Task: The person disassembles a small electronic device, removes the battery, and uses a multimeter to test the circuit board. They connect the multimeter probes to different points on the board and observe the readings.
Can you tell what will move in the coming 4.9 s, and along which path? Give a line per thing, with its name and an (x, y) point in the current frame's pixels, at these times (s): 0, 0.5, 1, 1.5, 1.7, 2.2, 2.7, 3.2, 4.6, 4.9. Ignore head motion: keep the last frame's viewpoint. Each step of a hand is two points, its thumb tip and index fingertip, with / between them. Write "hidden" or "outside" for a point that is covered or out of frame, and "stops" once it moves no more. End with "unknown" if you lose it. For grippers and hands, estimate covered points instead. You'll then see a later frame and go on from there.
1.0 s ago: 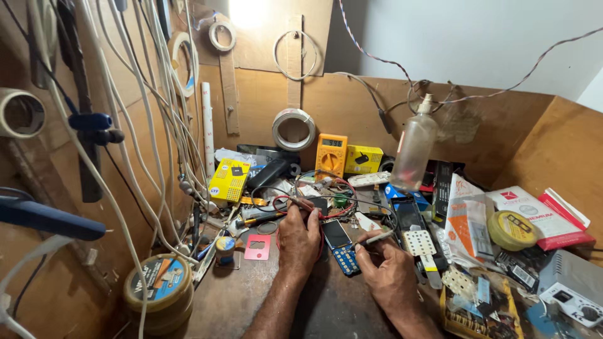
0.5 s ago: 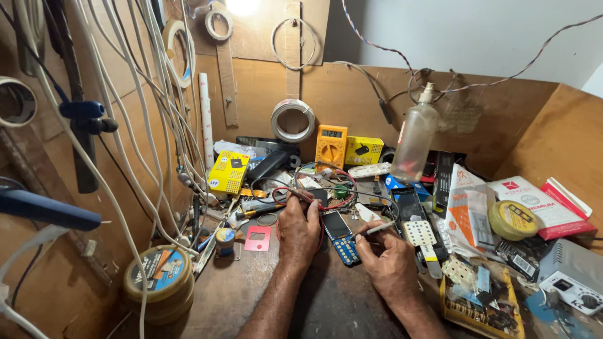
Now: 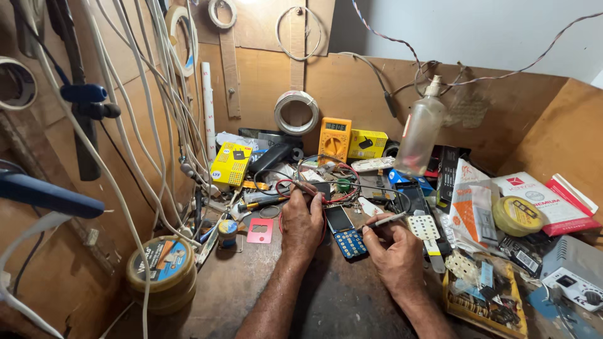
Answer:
red multimeter probe: (307, 188) (307, 188) (306, 188) (307, 187) (308, 188) (307, 188) (306, 189) (307, 190) (326, 205) (282, 202)
black multimeter probe: (385, 220) (388, 220) (391, 220) (389, 220) (388, 221) (389, 221) (389, 222) (391, 221) (351, 228) (280, 194)
left hand: (319, 194)/(311, 192) (319, 194)/(312, 192) (319, 195)/(313, 192) (320, 194)/(313, 192) (320, 194)/(313, 192) (319, 194)/(313, 193) (318, 194)/(311, 194) (320, 194)/(311, 191) (347, 212)/(339, 203) (292, 190)/(284, 201)
right hand: (367, 230)/(368, 224) (371, 230)/(372, 225) (374, 229)/(375, 224) (372, 229)/(374, 225) (372, 230)/(374, 226) (370, 230)/(373, 229) (370, 228)/(375, 224) (373, 228)/(376, 225) (354, 231)/(357, 217) (335, 250)/(354, 217)

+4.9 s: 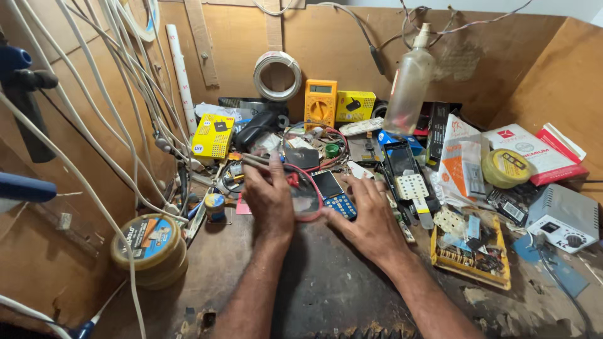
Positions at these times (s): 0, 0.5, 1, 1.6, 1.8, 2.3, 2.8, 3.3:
red multimeter probe: (269, 169) (268, 177) (270, 194) stops
black multimeter probe: (267, 162) (265, 173) (267, 187) stops
mobile phone with blue keypad: (334, 196) (354, 194) (354, 194) (354, 193) (353, 194) (345, 194) (333, 211) (326, 205)
left hand: (279, 158)/(273, 170) (277, 165)/(276, 188) (299, 217)/(305, 215) (321, 210)/(318, 201) (304, 193)/(301, 192) (285, 143)/(284, 125) (323, 228)/(325, 200) (339, 224)/(322, 190)
right hand: (327, 214)/(344, 180) (350, 207)/(370, 182) (351, 208)/(370, 187) (353, 207)/(370, 187) (352, 208)/(370, 188) (347, 209)/(364, 185) (338, 222)/(345, 195) (347, 208)/(356, 190)

